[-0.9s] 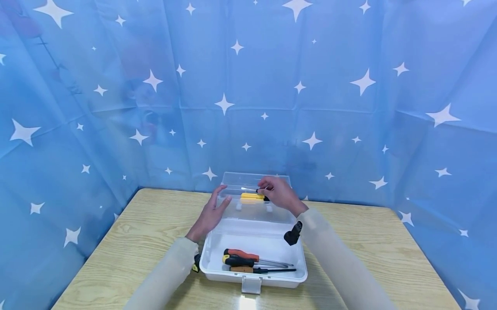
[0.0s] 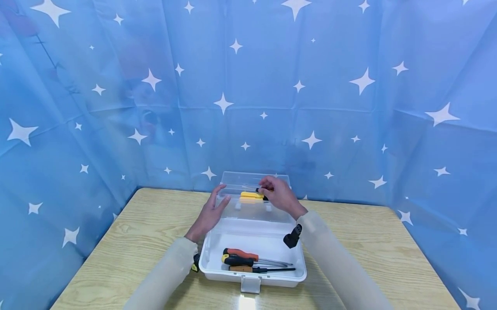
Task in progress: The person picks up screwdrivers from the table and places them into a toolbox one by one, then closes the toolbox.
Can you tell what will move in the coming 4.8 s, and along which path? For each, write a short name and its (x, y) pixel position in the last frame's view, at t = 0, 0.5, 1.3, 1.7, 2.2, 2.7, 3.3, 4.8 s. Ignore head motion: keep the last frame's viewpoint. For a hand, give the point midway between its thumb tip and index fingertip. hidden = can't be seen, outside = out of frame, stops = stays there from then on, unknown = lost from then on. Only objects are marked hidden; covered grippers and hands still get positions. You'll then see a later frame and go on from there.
right hand: (265, 189) (264, 190) (265, 190) (264, 191) (264, 191) (265, 191) (266, 191) (302, 191)

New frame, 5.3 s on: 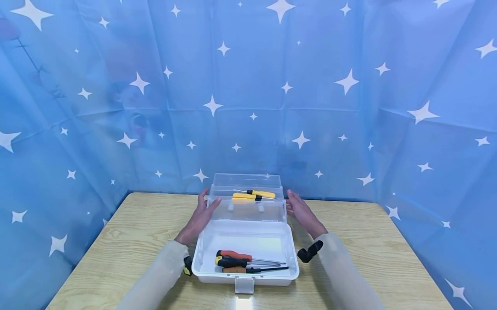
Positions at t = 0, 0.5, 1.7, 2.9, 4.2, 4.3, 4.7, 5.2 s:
white plastic toolbox with clear lid: (246, 231) (246, 230) (249, 228) (253, 224) (255, 215) (255, 216) (255, 218) (256, 221)
left hand: (219, 193) (218, 193) (218, 191) (217, 183) (213, 177) (212, 178) (211, 180) (211, 184)
right hand: (295, 191) (295, 189) (299, 190) (305, 183) (315, 179) (315, 179) (315, 183) (311, 189)

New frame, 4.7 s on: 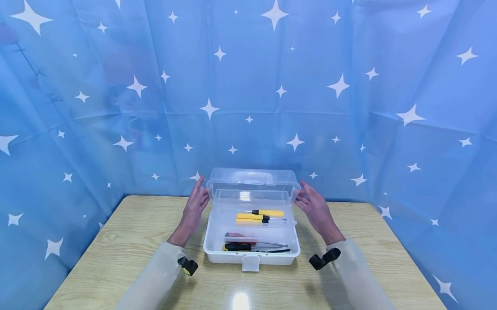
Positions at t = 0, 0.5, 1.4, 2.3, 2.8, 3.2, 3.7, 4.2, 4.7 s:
left hand: (208, 182) (208, 186) (213, 200) (214, 207) (219, 209) (230, 207) (247, 206) (249, 205) unknown
right hand: (309, 184) (306, 189) (304, 205) (301, 214) (297, 216) (288, 213) (270, 211) (256, 221) (254, 236)

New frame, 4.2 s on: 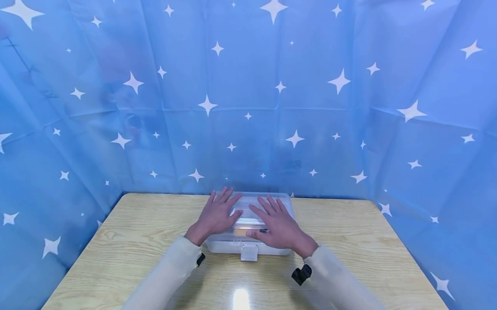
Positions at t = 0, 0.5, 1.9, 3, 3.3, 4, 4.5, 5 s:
right hand: (255, 219) (254, 233) (246, 234) (245, 236) (244, 236) (245, 237) (245, 235) (243, 232)

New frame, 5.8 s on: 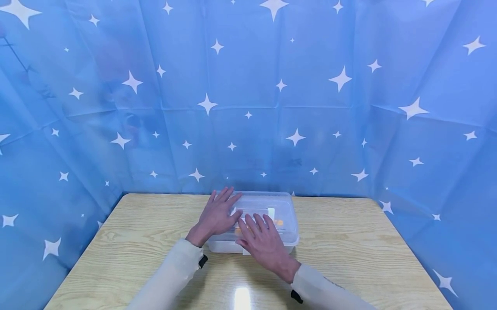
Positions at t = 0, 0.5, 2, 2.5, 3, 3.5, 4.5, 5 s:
right hand: (245, 230) (246, 235) (253, 237) (250, 237) (254, 244) (257, 244) (254, 250) (251, 247)

